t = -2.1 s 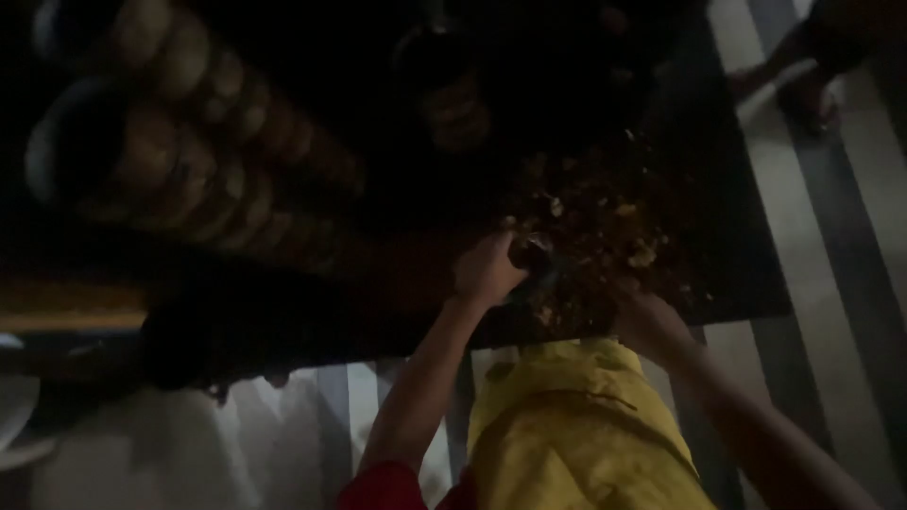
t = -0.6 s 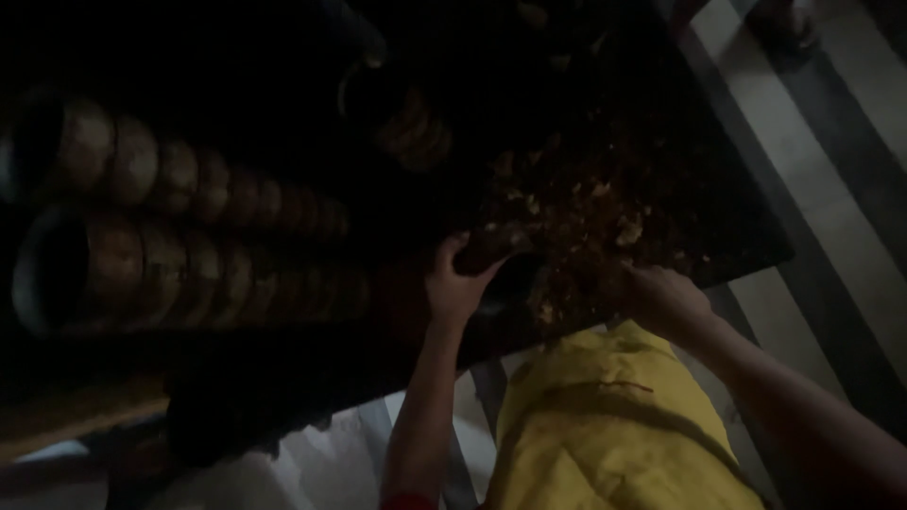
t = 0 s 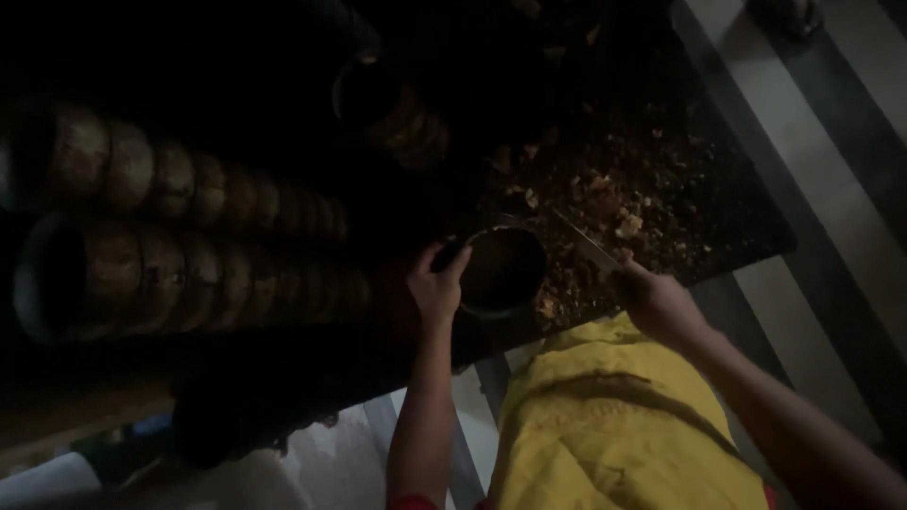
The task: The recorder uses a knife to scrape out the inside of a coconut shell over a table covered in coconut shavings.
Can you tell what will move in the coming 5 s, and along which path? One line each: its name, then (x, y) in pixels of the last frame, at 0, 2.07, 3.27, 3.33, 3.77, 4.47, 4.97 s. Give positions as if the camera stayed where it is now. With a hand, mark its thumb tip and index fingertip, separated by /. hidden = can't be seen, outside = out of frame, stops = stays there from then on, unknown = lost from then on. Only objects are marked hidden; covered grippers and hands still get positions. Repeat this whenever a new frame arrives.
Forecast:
flat-bladed knife: (598, 254) (587, 305) (577, 306) (577, 305) (578, 306) (618, 299) (589, 302)
round brown shell bowl: (497, 268) (502, 304) (503, 305) (504, 303) (506, 303) (508, 310) (498, 292)
left hand: (469, 257)/(446, 248) (483, 290)/(461, 278) (505, 304)/(479, 281) (506, 302)/(480, 279) (508, 305)/(481, 280) (495, 292)/(467, 269) (492, 279)/(477, 253)
right hand: (620, 283)/(613, 262) (621, 314)/(608, 321) (600, 322)/(591, 327) (603, 317)/(593, 323) (599, 327)/(590, 324) (636, 321)/(632, 300) (619, 314)/(617, 311)

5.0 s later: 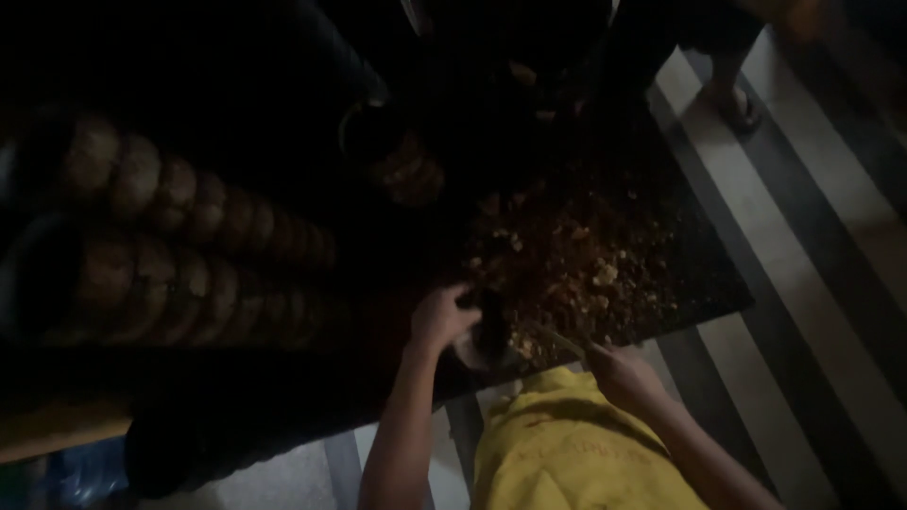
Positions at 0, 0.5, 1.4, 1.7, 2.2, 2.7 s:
flat-bladed knife: (567, 344) (544, 292) (537, 319) (542, 317) (539, 322) (529, 322)
round brown shell bowl: (479, 326) (487, 278) (504, 265) stops
left hand: (475, 313)/(463, 285) (490, 282)/(480, 255) (501, 264)/(494, 241) (504, 267)/(498, 243) (498, 267)/(498, 244) (496, 267)/(494, 245)
right hand: (595, 359)/(593, 356) (562, 317)/(562, 303) (548, 346)/(556, 352) (556, 333)/(558, 334) (550, 333)/(553, 337) (540, 329)/(543, 335)

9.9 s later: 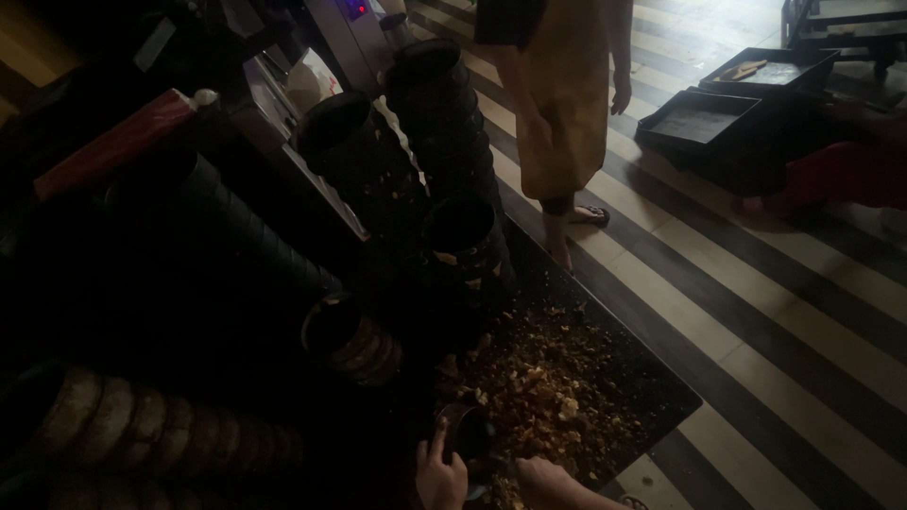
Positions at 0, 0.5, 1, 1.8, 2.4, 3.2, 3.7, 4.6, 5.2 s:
flat-bladed knife: (506, 465) (508, 463) (506, 464) (506, 458) (532, 374) (508, 368) (535, 404) (505, 480) (522, 457)
round brown shell bowl: (463, 438) (464, 438) (462, 439) (460, 435) (423, 380) (446, 382) (453, 424) (459, 437) (459, 456)
left hand: (449, 453)/(436, 426) (450, 451)/(438, 425) (449, 451)/(436, 423) (447, 441)/(430, 418) (415, 398)/(387, 375) (444, 401)/(415, 384) (450, 427)/(423, 415) (444, 451)/(433, 424) (450, 456)/(432, 433)
right hand: (520, 483)/(516, 474) (517, 483)/(520, 479) (520, 485)/(519, 476) (519, 482)/(523, 483) (533, 387)/(536, 404) (515, 377)/(512, 387) (542, 416)/(541, 410) (523, 482)/(525, 489) (535, 462)/(540, 460)

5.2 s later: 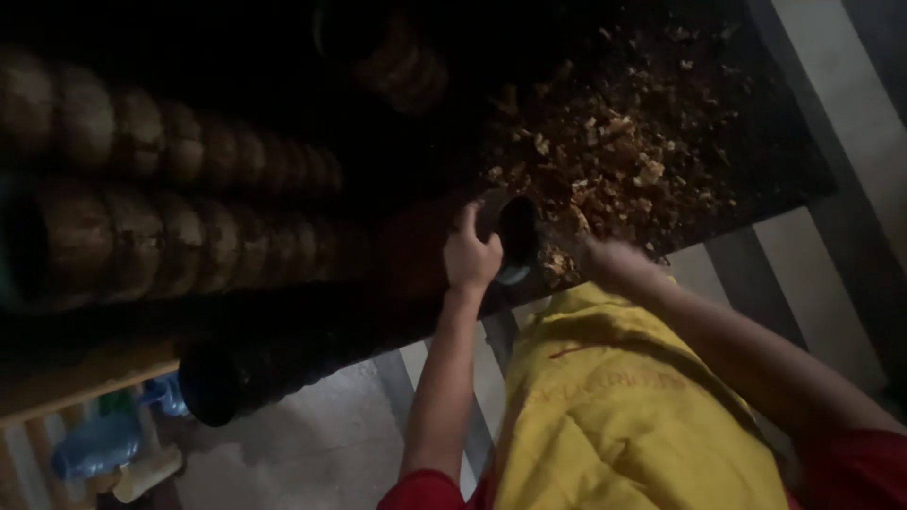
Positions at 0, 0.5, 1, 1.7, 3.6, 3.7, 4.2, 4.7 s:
flat-bladed knife: (570, 248) (550, 253) (577, 166) (568, 210) (707, 226) (720, 231) (580, 190) (593, 186)
round brown shell bowl: (506, 235) (504, 225) (491, 204) (454, 207) (374, 311) stops
round brown shell bowl: (360, 28) (360, 28) (360, 28) (360, 28) (360, 28) (365, 23) (505, 217) (519, 183)
left hand: (495, 231)/(481, 204) (488, 231)/(470, 206) (482, 230)/(434, 216) (423, 232)/(407, 208) (404, 56)/(421, 68) (403, 52)/(412, 60) (507, 182)/(506, 154) (530, 160)/(524, 140)
right hand: (583, 258)/(588, 256) (566, 262)/(564, 242) (602, 205)/(599, 195) (594, 246)/(590, 234) (734, 267)/(729, 250) (731, 285)/(726, 266) (598, 207)/(585, 180) (599, 222)/(607, 211)

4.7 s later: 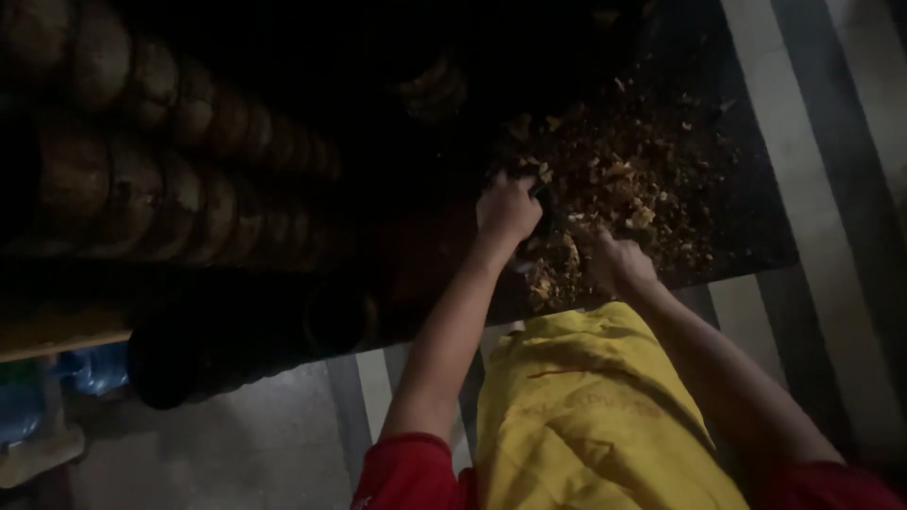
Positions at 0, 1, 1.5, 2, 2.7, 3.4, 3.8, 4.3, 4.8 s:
flat-bladed knife: (581, 234) (558, 277) (554, 261) (604, 212) (561, 250) (564, 251) (590, 239) (577, 244) (606, 229)
round brown shell bowl: (526, 215) (542, 233) (535, 229) (589, 212) (535, 235) (529, 228) (542, 233) (544, 237) (530, 231)
left hand: (529, 198)/(525, 179) (533, 216)/(532, 175) (509, 220)/(509, 197) (546, 233)/(536, 198) (515, 235)/(497, 200) (509, 232)/(489, 199) (506, 244)/(493, 200) (520, 260)/(502, 205) (488, 262)/(459, 219)
right hand: (583, 268)/(590, 260) (588, 255)/(593, 264) (567, 272)/(571, 263) (606, 219)/(594, 223) (568, 278)/(567, 261) (571, 280)/(569, 274) (607, 256)/(609, 256) (592, 270)/(596, 272) (615, 264)/(611, 259)

